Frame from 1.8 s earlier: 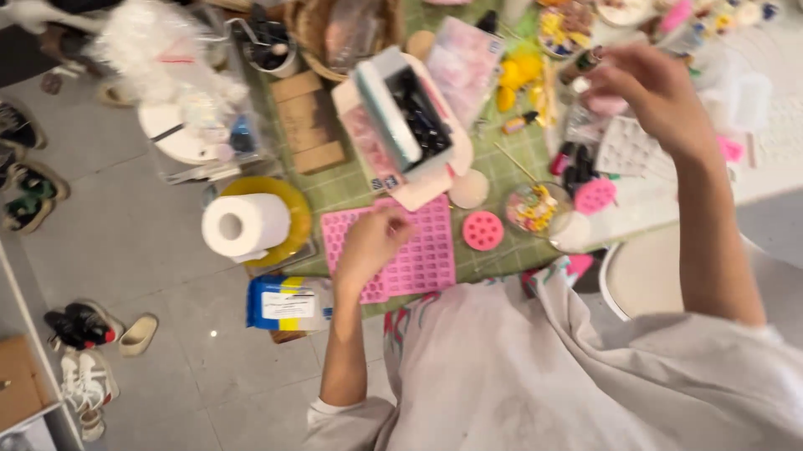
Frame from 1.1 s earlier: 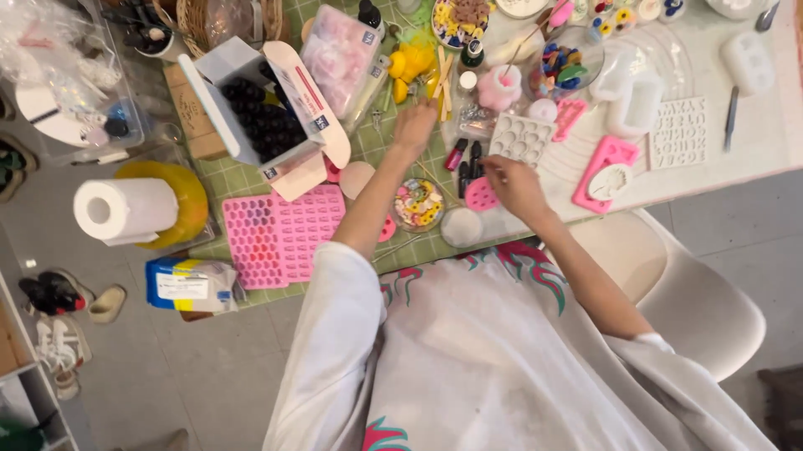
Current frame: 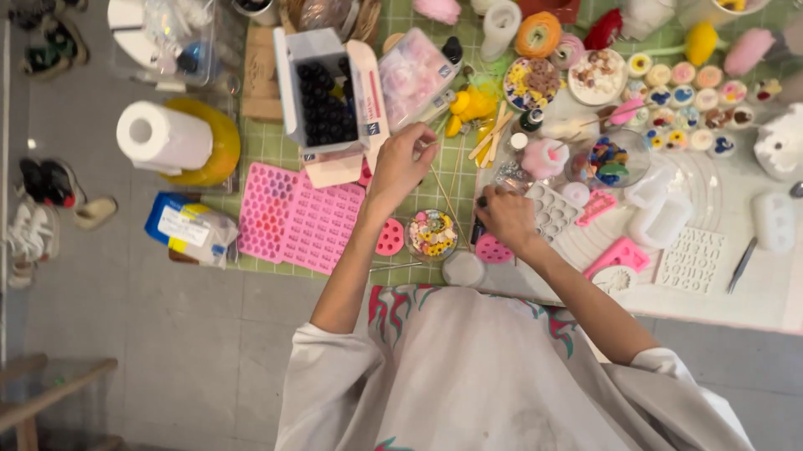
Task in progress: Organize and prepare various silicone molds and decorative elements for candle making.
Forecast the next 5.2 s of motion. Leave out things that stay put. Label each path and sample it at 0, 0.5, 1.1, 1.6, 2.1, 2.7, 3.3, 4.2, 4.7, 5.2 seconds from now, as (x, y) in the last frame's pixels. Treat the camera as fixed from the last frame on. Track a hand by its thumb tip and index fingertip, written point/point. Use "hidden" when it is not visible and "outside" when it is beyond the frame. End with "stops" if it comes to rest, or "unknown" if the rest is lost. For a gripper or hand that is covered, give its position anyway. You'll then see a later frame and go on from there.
teal box of dye bottles: (320, 95) (320, 95) (307, 104) (323, 131) (451, 162) (507, 212) (512, 210) (504, 203) (497, 189) (395, 84)
flat pink floral carton: (345, 125) (345, 125) (334, 126) (308, 135) (279, 132) (298, 113) stops
clear plastic case with floral label: (414, 78) (414, 78) (414, 78) (414, 78) (414, 78) (407, 105) (411, 118) (382, 123) (371, 109) (353, 96)
left hand: (435, 147)/(432, 138) (292, 182)/(290, 174) (322, 146)/(315, 133) (287, 159)/(277, 151) (315, 123)/(292, 99) (407, 159)/(393, 87) (470, 115)/(467, 110) (422, 80)/(430, 68) (396, 155)/(394, 154) (335, 150)/(329, 133)
right hand: (478, 209)/(490, 199) (463, 201)/(469, 190) (366, 111)/(380, 108) (389, 136)/(398, 147) (502, 198)/(500, 201) (536, 257)/(533, 258) (539, 254)/(532, 249) (532, 238)/(528, 244) (526, 228)/(521, 228) (428, 116)/(426, 127)

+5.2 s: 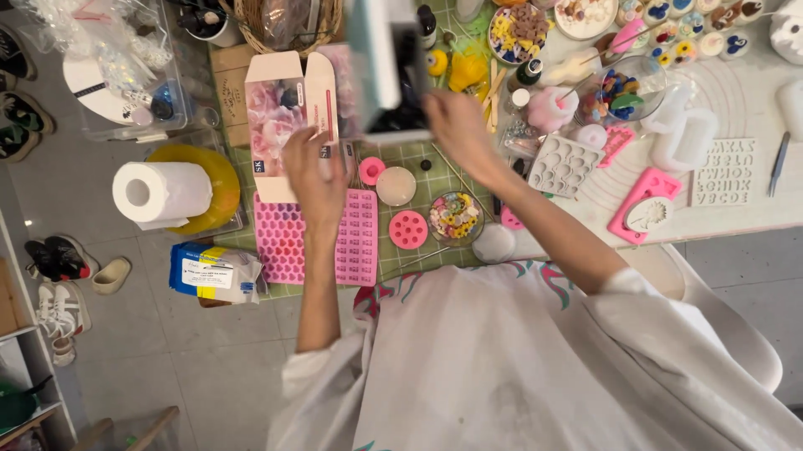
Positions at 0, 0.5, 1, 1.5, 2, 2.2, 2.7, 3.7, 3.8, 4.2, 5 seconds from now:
teal box of dye bottles: (391, 69) (342, 72) stops
yellow flower-shaped candle: (465, 70) (465, 70) (465, 70) (466, 63) (476, 58) (475, 60) (477, 67) (485, 125) (485, 127) (476, 123) (459, 77)
small yellow candle: (449, 111) (449, 111) (448, 104) hidden hidden hidden hidden (411, 85) stops
left hand: (337, 152)/(327, 135) (424, 134)/(424, 115) (449, 117)/(443, 95) (430, 130)/(440, 115) (424, 96)/(427, 61) (425, 84)/(426, 53) (421, 75)/(423, 51) (453, 64)/(452, 60) (448, 64)/(448, 62) (436, 95)/(428, 86) (436, 80)/(431, 82)
right hand: (430, 97)/(429, 109) (445, 130)/(441, 122) (492, 156)/(487, 148) (474, 117)/(467, 94) (454, 83)/(497, 60) (447, 79)/(496, 56) (457, 95)/(496, 58) (466, 157)/(483, 128) (465, 160)/(482, 130) (459, 153)/(476, 126) (448, 111)/(460, 75)

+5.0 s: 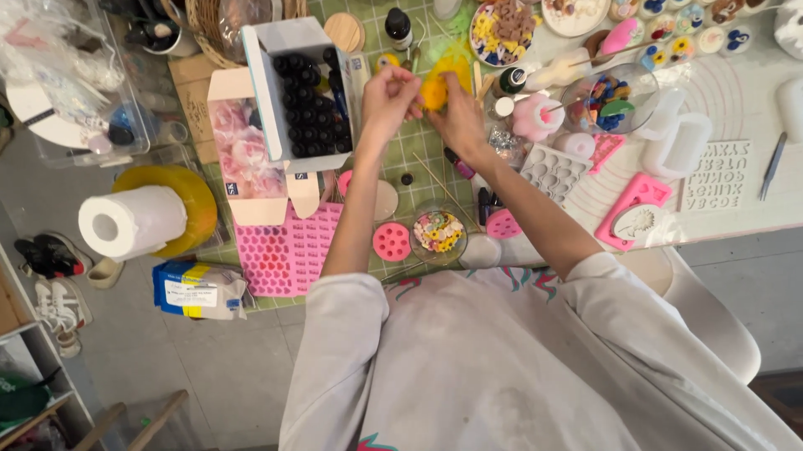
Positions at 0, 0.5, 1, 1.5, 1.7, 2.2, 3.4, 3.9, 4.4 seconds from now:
magenta dye bottle: (460, 164) (445, 149) (464, 143) (464, 144) (458, 147) hidden hidden hidden (459, 169)
orange dye bottle: (406, 179) (399, 173) (389, 178) (326, 128) hidden hidden hidden hidden hidden
left hand: (416, 84)/(411, 84) (409, 182)/(408, 166) (395, 174)/(389, 162) (344, 113)/(334, 99) (312, 78)/(304, 42) (333, 56)/(333, 40) (332, 86)/(327, 67) (332, 97)/(327, 87) (388, 216)/(363, 188)
right hand: (431, 114)/(442, 75) (441, 172)/(444, 165) (447, 172)/(458, 174) (447, 172)/(456, 174) (430, 164)/(434, 159) (364, 84)/(364, 64) (364, 80)/(369, 60) (358, 100)/(354, 78) unknown

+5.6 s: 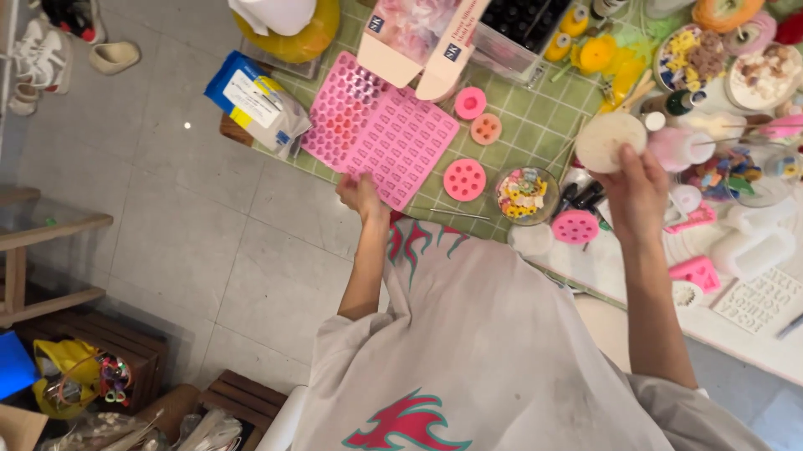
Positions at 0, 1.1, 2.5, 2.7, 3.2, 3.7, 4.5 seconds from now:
pink rectangular letter-pattern mold: (401, 145) (329, 86) (343, 104) stops
round beige mold: (610, 142) (605, 143) (596, 151) (596, 148) (588, 150) (593, 150) (600, 166)
thin white wick: hidden (445, 102) (439, 101) (418, 117) hidden hidden hidden
left hand: (369, 168)/(353, 165) (304, 92)/(298, 82) (437, 118)/(427, 102) (403, 134)/(400, 130) outside outside (485, 110)/(455, 97)
right hand: (628, 148)/(615, 136) (626, 149)/(614, 137) (616, 157)/(604, 145) (616, 155)/(604, 144) (611, 160)/(596, 153) (612, 159)/(597, 152) (626, 165)/(609, 151)

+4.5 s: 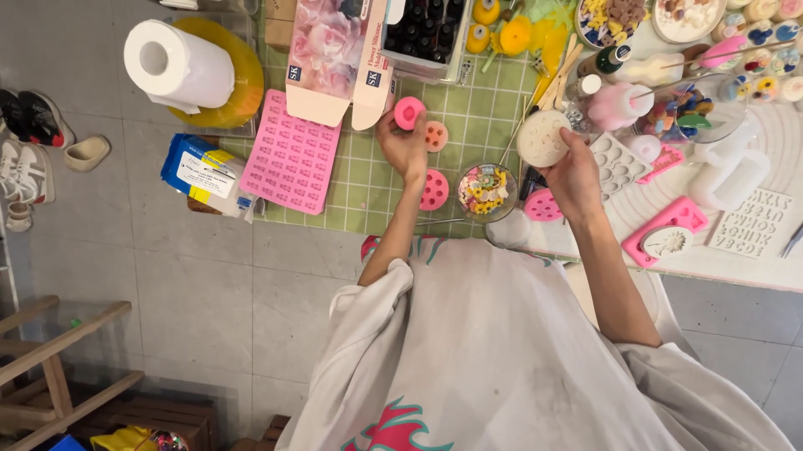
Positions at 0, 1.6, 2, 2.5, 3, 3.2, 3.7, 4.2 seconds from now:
round beige mold: (543, 138) (532, 154) (540, 150) (527, 139) (518, 142) (525, 142) stops
small pink single-cavity mold: (409, 114) hidden (389, 177) (356, 133) stops
round pink multi-cavity mold: (433, 189) (433, 189) (433, 189) (433, 189) (417, 182) (398, 163) (379, 176) (340, 157)
right hand: (566, 131)/(548, 122) (567, 133)/(542, 132) (563, 132)/(540, 125) (553, 122)/(528, 116) (549, 130)/(521, 121) (554, 131)/(526, 122) stops

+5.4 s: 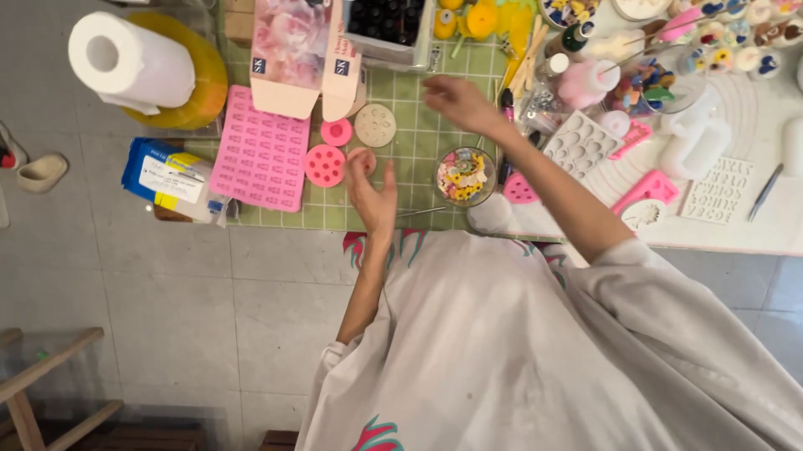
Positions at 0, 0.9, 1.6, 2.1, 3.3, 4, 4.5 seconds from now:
teal box of dye bottles: (384, 25) (384, 25) (384, 25) (384, 25) (384, 25) (409, 136) (423, 196)
round translucent white mold: (489, 213) (489, 213) (514, 223) (629, 234) (707, 200) (700, 193) (690, 201)
thin metal tool: (424, 210) (424, 210) (464, 157) (537, 102) (607, 111) stops
magenta dye bottle: (507, 105) (507, 105) (507, 105) (507, 105) outside hidden hidden
left hand: (395, 166)/(373, 151) (422, 134)/(411, 128) (451, 174)/(445, 173) (539, 129)/(524, 105) outside unknown
right hand: (427, 100)/(427, 84) (525, 216)/(521, 209) (525, 230)/(532, 231) (634, 244)/(638, 251) (726, 204)/(726, 200) (719, 192)/(717, 190) (712, 203)/(697, 188)

